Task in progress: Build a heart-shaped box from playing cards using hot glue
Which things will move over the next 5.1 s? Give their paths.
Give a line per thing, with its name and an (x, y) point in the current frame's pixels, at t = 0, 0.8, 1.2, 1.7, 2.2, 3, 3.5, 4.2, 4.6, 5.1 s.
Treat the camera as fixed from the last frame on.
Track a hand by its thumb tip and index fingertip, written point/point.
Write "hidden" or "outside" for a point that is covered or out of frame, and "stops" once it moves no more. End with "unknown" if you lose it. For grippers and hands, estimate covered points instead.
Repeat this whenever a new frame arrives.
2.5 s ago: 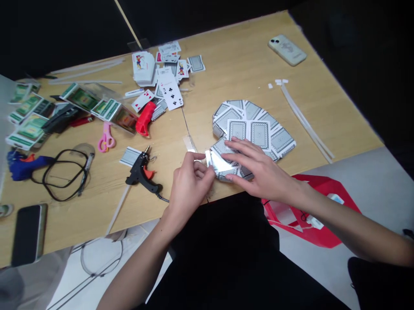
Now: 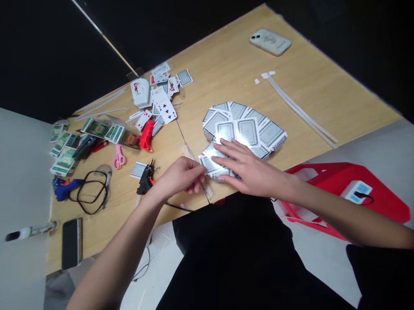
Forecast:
left hand: (207, 170)/(203, 184) (204, 162)/(201, 178) (204, 162)/(200, 177) (202, 164)/(199, 174) (202, 161)/(199, 174) (206, 174)/(200, 179) (206, 176)/(199, 186) (206, 160)/(200, 175) (202, 155)/(198, 165) (206, 166)/(203, 157)

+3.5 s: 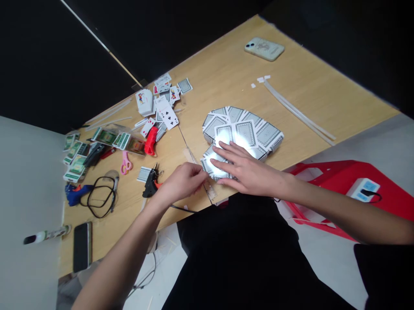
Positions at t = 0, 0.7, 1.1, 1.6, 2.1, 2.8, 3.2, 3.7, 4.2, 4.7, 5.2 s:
heart-shaped playing card box: (240, 142) (241, 142) (241, 142) (241, 142) (241, 142) (238, 142) (228, 139) (227, 137) (230, 138) (234, 143) (241, 141)
left hand: (208, 177)/(202, 187) (207, 162)/(202, 176) (203, 157)/(200, 167) (207, 168)/(204, 159) (204, 166)/(205, 160) (204, 167)/(204, 160) (204, 166)/(204, 163) (205, 164)/(202, 162) (206, 164)/(203, 162) (209, 182)/(204, 160) (217, 183)/(198, 144)
right hand: (219, 181)/(210, 162) (219, 181)/(209, 162) (219, 180)/(210, 161) (218, 180)/(209, 161) (218, 180)/(210, 161) (220, 180)/(210, 162) (222, 181)/(202, 160) (224, 183)/(205, 160) (221, 182)/(203, 158) (256, 154)/(263, 127) (291, 110)/(282, 106)

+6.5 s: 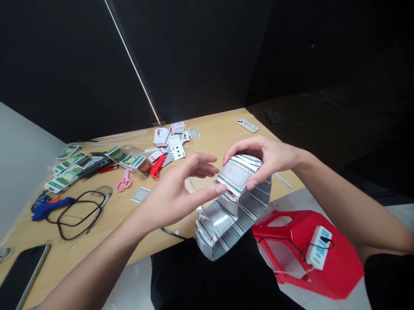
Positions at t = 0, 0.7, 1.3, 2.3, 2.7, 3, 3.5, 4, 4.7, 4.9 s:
heart-shaped playing card box: (235, 205) (246, 222) (248, 231) (246, 232) (245, 233) (246, 234) (244, 233) (242, 232) (244, 227) (244, 227)
left hand: (227, 192)/(220, 163) (227, 209)/(230, 180) (220, 192)/(227, 189) (219, 207)/(223, 191) (222, 211)/(224, 189) (221, 204)/(222, 190) (220, 208)/(224, 188) (221, 207)/(227, 192) (224, 210)/(226, 199) (225, 209)/(229, 201)
right hand: (249, 194)/(226, 166) (249, 204)/(221, 188) (249, 211)/(224, 195) (247, 207)/(217, 194) (246, 208)/(217, 195) (244, 210)/(218, 196) (243, 209)/(217, 195) (240, 212)/(221, 193) (239, 219)/(221, 197) (240, 220)/(221, 198)

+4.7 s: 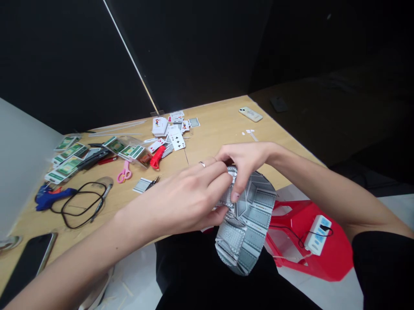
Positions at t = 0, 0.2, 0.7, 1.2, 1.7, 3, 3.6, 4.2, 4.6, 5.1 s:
heart-shaped playing card box: (246, 217) (246, 217) (245, 221) (243, 223) (243, 218) (241, 214) (241, 216) (239, 213) (237, 208) (238, 213)
left hand: (225, 200)/(228, 189) (226, 199)/(230, 190) (224, 208)/(225, 182) (221, 208)/(224, 185) (223, 203)/(224, 183) (220, 198)/(223, 185) (217, 200)/(220, 182) (217, 196)/(222, 184) (225, 203)/(229, 187) (224, 201)/(229, 188)
right hand: (241, 209)/(222, 187) (242, 210)/(222, 188) (253, 212)/(220, 190) (249, 211)/(217, 190) (249, 209)/(218, 189) (247, 207)/(222, 188) (250, 206)/(219, 187) (244, 207)/(219, 187) (239, 207)/(223, 185) (241, 208)/(225, 185)

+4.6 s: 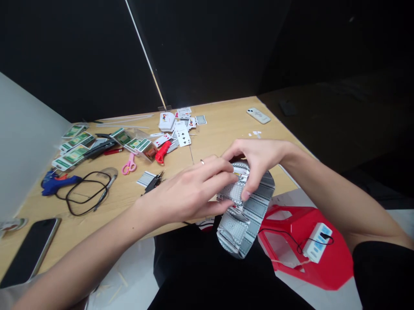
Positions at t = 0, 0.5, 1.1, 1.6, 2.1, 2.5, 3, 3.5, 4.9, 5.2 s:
heart-shaped playing card box: (245, 208) (246, 213) (246, 212) (247, 211) (248, 211) (248, 212) (247, 208) (247, 208) (262, 142) (253, 141)
left hand: (234, 202)/(239, 186) (233, 200)/(239, 187) (223, 191)/(229, 185) (230, 198)/(236, 186) (232, 201)/(234, 184) (231, 197)/(236, 189) (233, 200)/(238, 186) (229, 198)/(233, 182) (162, 192)/(146, 213) (161, 190)/(153, 198)
right hand: (248, 207)/(232, 184) (251, 209)/(233, 184) (250, 208)/(230, 186) (249, 207)/(234, 183) (251, 208)/(230, 187) (253, 211)/(233, 186) (250, 208)/(234, 183) (255, 207)/(230, 185) (270, 158)/(267, 125) (259, 158)/(265, 124)

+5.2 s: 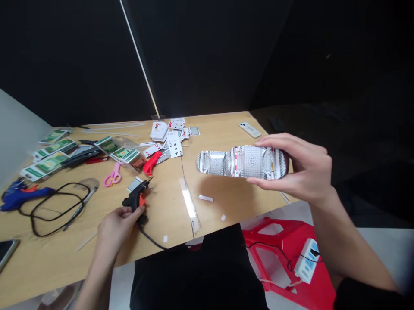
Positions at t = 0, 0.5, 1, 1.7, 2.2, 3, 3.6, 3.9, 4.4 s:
heart-shaped playing card box: (243, 163) (230, 173) (225, 187) (224, 188) (224, 192) (224, 192) (223, 193) (223, 196) (219, 201)
black hot glue gun: (136, 200) (141, 226) (180, 202) (184, 205) (184, 217) (172, 226) (162, 227) (171, 223) (175, 218)
left hand: (146, 206)/(136, 215) (166, 223)/(170, 231) (204, 204)/(198, 221) (206, 210)/(199, 226) (207, 226)/(183, 258) (197, 236)/(188, 249) (190, 233)/(188, 234) (193, 234)/(173, 264) (199, 229)/(185, 251)
right hand: (249, 180)/(255, 148) (248, 197)/(271, 160) (234, 209)/(256, 176) (233, 209)/(255, 178) (234, 215)/(253, 181) (236, 215)/(252, 183) (236, 216)/(251, 182) (236, 217)/(250, 184) (233, 224)/(241, 189)

